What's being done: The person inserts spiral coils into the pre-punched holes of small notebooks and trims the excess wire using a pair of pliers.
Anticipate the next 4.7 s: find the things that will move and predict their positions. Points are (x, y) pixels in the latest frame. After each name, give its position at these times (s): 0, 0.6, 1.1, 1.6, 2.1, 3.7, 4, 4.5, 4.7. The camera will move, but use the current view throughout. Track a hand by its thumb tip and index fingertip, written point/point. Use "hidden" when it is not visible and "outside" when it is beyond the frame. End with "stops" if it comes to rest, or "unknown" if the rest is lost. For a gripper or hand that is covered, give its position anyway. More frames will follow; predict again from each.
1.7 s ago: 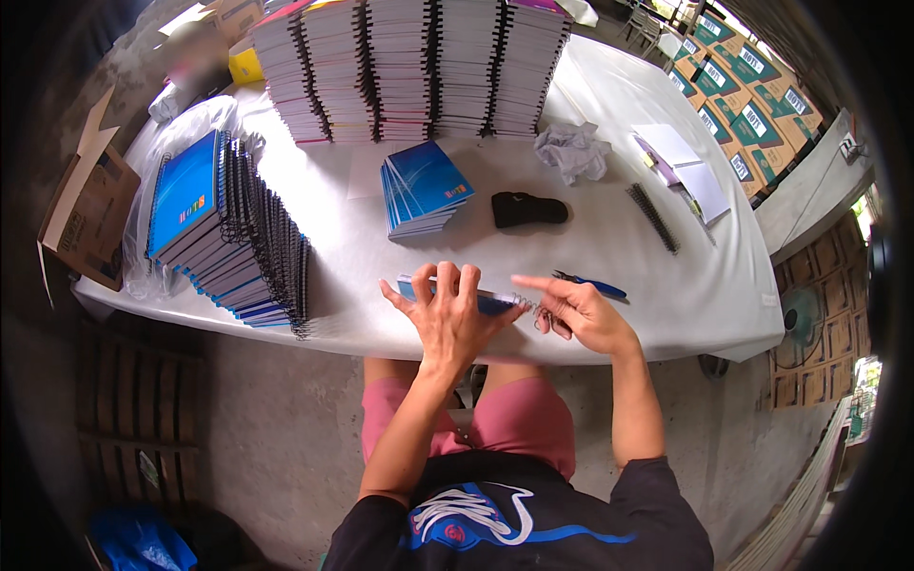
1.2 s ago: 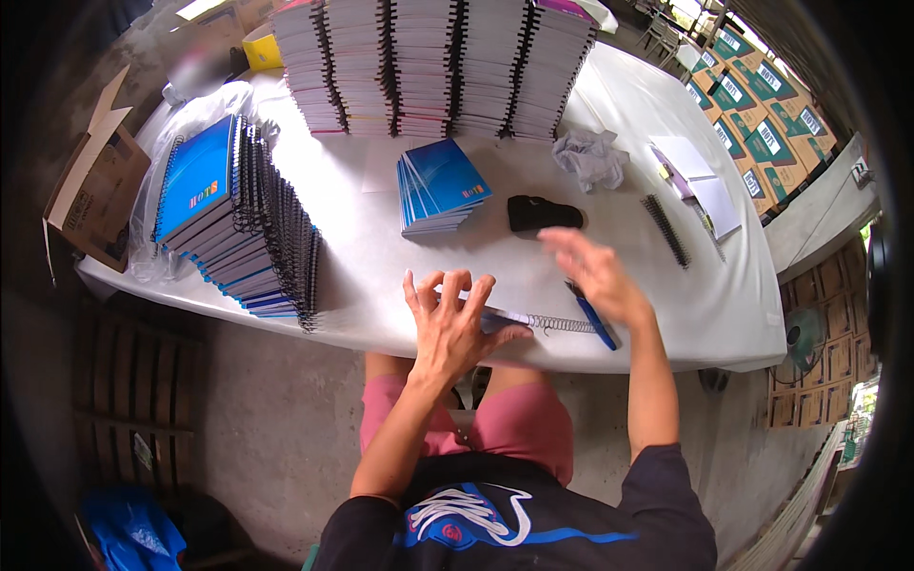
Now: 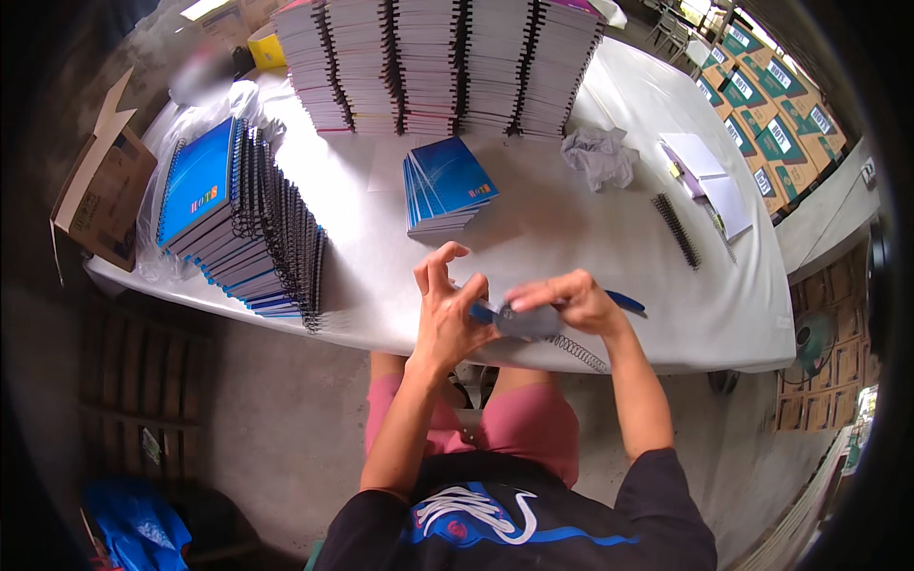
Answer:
black rubber pad: (530, 320) (522, 306) (497, 275) (577, 237) stops
blue-handled pliers: (620, 303) (620, 303) (620, 303) (613, 311) (535, 340) hidden hidden (616, 316) (616, 316)
small blue notebook: (488, 315) (493, 310) (505, 305) (495, 285) (492, 283) (214, 125) (191, 176) stops
small blue notebook: (454, 176) (454, 176) (454, 176) (454, 176) (454, 176) (454, 176) (454, 176) (457, 169) (470, 157)
black spiral coil: (566, 344) (551, 331) (518, 301) (511, 271) (507, 265) (228, 130) (163, 189) stops
left hand: (521, 330)/(478, 302) (514, 314)/(448, 263) (513, 317)/(447, 266) (482, 288)/(428, 245) (475, 293)/(414, 255) (216, 292)/(166, 274) (221, 253)/(162, 234) (196, 220)/(179, 205) (201, 218)/(180, 204)
right hand: (557, 310)/(531, 293) (543, 295)/(515, 274) (531, 291)/(499, 275) (599, 320)/(610, 294) (503, 351)/(507, 313) (192, 107)/(175, 134) (250, 104)/(211, 98) (468, 183)/(494, 177) (483, 175)/(504, 166)

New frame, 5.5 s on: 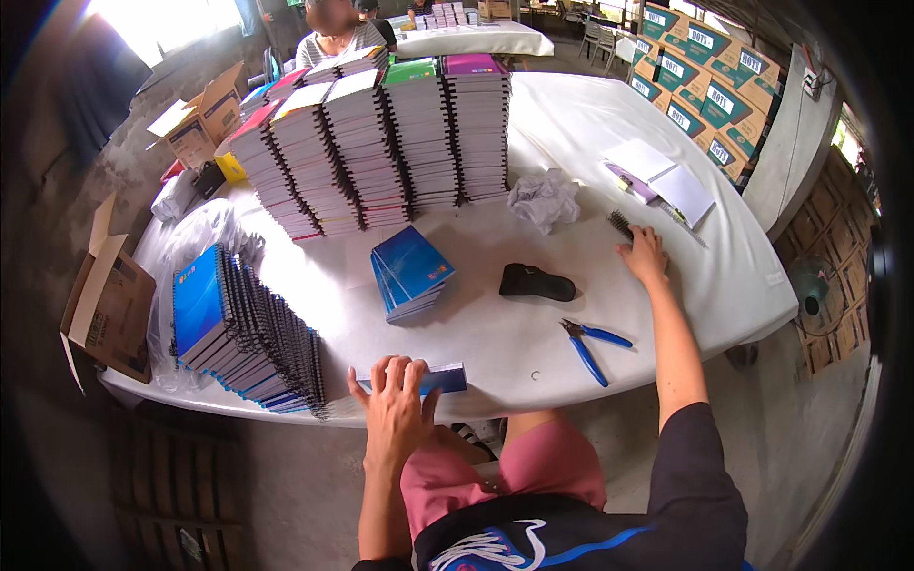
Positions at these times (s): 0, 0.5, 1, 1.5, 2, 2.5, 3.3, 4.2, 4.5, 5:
black rubber pad: (537, 283) (537, 283) (537, 283) (537, 283) (524, 282) (510, 348) (467, 340) (467, 304) stops
blue-handled pliers: (588, 343) (588, 343) (588, 343) (588, 343) (588, 343) (588, 343) (588, 343) (588, 343) (567, 347) (463, 398)
small blue notebook: (421, 381) (418, 382) (419, 383) (426, 380) (427, 381) (434, 386) (438, 382) (438, 373) (438, 349) (447, 342)
black spiral coil: hidden (630, 215) (502, 351) (491, 370) (492, 384) (501, 391) (471, 376) (440, 360) (440, 342) (450, 339)
left hand: (438, 389)/(421, 375) (467, 370)/(432, 373) (467, 372)/(434, 369) (478, 372)/(439, 363) (476, 382)/(432, 365) (479, 387)/(430, 375) (473, 379)/(404, 356) (421, 363)/(398, 361) (447, 362)/(418, 380) (455, 370)/(433, 385)
right hand: (623, 250)/(631, 225) (630, 219)/(623, 208) (495, 358)/(485, 347) (478, 365)/(472, 362) (533, 285)/(523, 261) (503, 364)/(491, 359) (477, 346)/(461, 341) (561, 319)/(561, 270) (582, 351)/(585, 328) (487, 414)/(474, 384)

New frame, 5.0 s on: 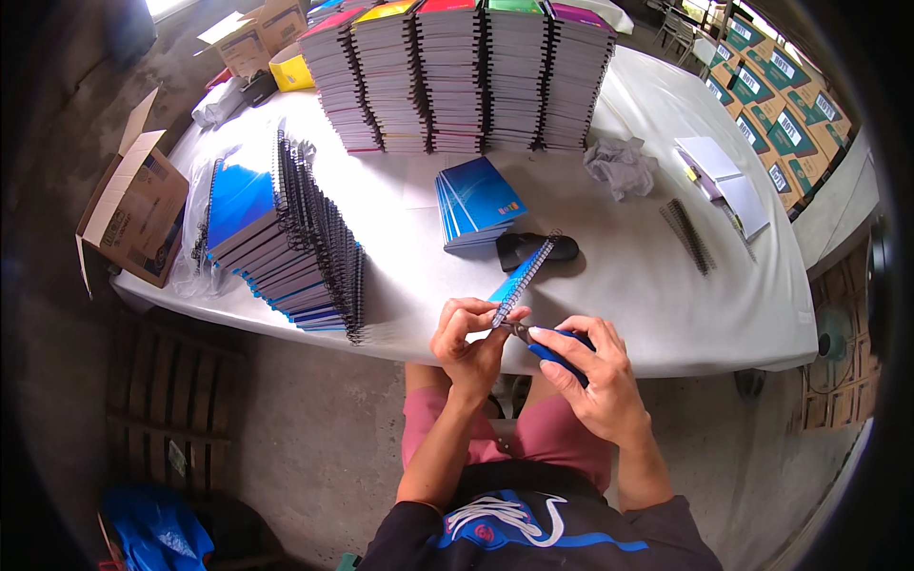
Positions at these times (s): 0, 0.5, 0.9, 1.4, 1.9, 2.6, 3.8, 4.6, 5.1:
blue-handled pliers: (550, 344) (571, 341) (647, 313) stops
small blue notebook: (517, 283) (509, 282) (516, 296) (117, 208) (247, 189) stops
small blue notebook: (483, 193) (483, 193) (483, 193) (483, 193) (483, 193) (506, 169) (478, 305) (481, 306) (490, 310)
black spiral coil: (524, 280) (515, 271) (502, 262) (68, 244) (205, 207) stops
black spiral coil: hidden hidden hidden hidden hidden hidden (562, 297) (556, 314) (574, 325)
left hand: (513, 315)/(490, 326) (508, 306)/(474, 319) (429, 306)/(411, 297) (224, 223)/(190, 231) (232, 227)/(220, 218) (436, 295)/(375, 250) (525, 310)/(494, 298) (534, 319)/(490, 293) (527, 318)/(482, 297)
right hand: (546, 368)/(540, 333) (570, 351)/(565, 320) (591, 320)/(576, 276) (292, 59)/(310, 17) (263, 142)/(272, 124) (511, 182)/(530, 176) (555, 303)/(543, 282) (546, 316)/(541, 270) (567, 260)/(547, 239)

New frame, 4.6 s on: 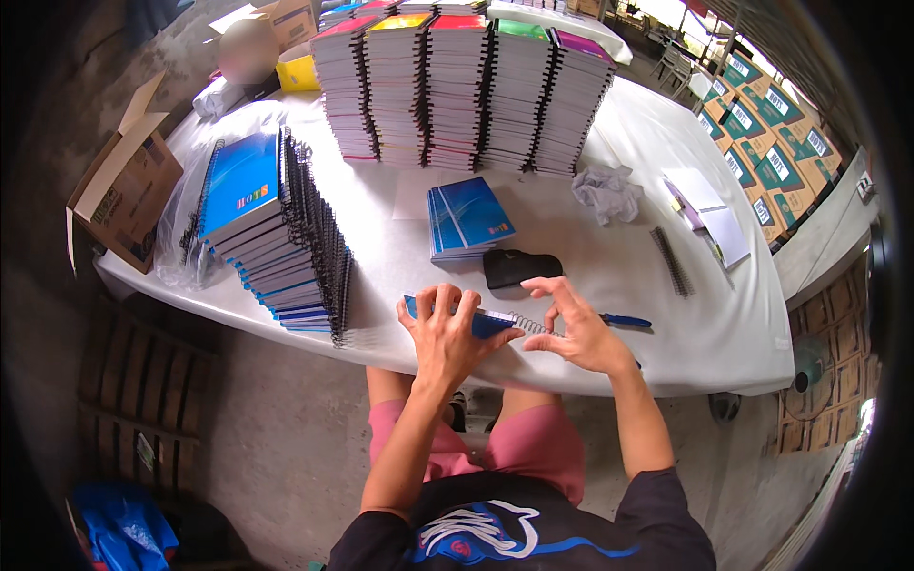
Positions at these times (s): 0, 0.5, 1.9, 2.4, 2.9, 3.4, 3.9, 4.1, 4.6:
black rubber pad: (521, 268) (520, 263) (477, 304) (469, 293) (539, 265) stops
blue-handled pliers: (621, 323) (621, 323) (621, 323) (621, 323) (618, 339) (541, 356) (607, 327) (619, 330) (619, 330)
small blue notebook: (464, 317) (473, 321) (473, 325) (473, 325) (487, 296) (495, 282) (481, 275) (477, 295) (334, 61)
black spiral coil: (537, 328) (553, 340) (509, 332) (481, 321) (498, 285) (508, 283) (475, 264) (478, 268) (305, 75)
left hand: (514, 333)/(473, 306) (508, 332)/(465, 308) (493, 335)/(427, 286) (490, 334)/(423, 294) (482, 316)/(462, 309) (495, 329)/(477, 329) (453, 299)/(410, 305) (399, 317)/(340, 306) (206, 239)/(179, 210)
right hand: (527, 331)/(524, 286) (549, 279)/(531, 257) (511, 308)/(486, 289) (509, 288)/(482, 276) (609, 351)/(617, 326) (516, 374)/(518, 344) (588, 331)/(602, 307) (520, 298)/(537, 228) (332, 5)/outside

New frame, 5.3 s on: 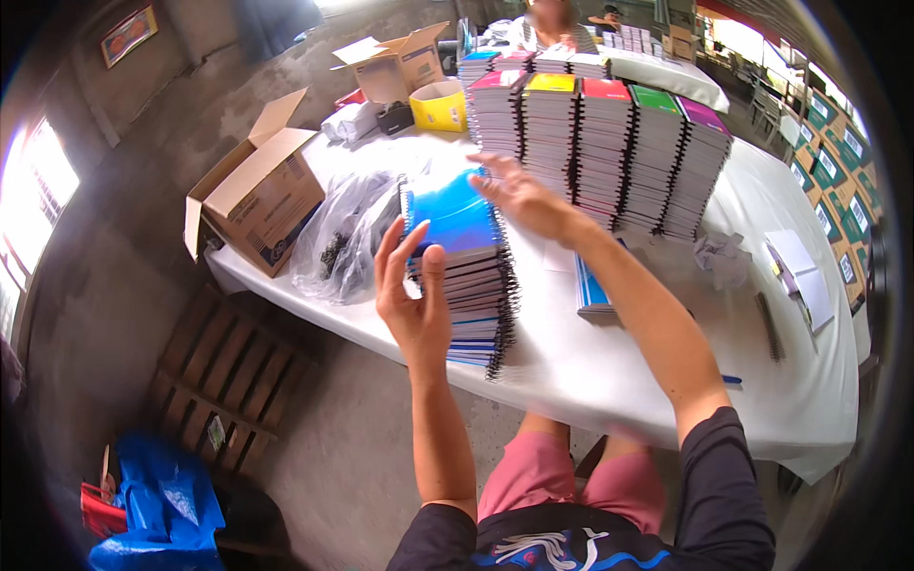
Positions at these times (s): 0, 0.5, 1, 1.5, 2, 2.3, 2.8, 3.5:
small blue notebook: (601, 283) (616, 271) (637, 323) (580, 367) (590, 358) (592, 365) stops
black spiral coil: hidden hidden hidden hidden hidden (774, 295) (666, 369) (668, 369)
left hand: (436, 246)/(424, 226) (445, 254)/(420, 239) (604, 324)/(596, 303) (617, 382)/(600, 359) (625, 371)/(598, 356) (626, 374)/(606, 366) (631, 379)/(609, 362) (633, 378)/(603, 353)
right hand: (471, 180)/(467, 157) (608, 274)/(626, 244) (621, 381)/(663, 289) (762, 327)/(762, 312) (758, 334)/(757, 314) (775, 305)/(767, 280) (649, 376)/(648, 357) (657, 367)/(648, 351)

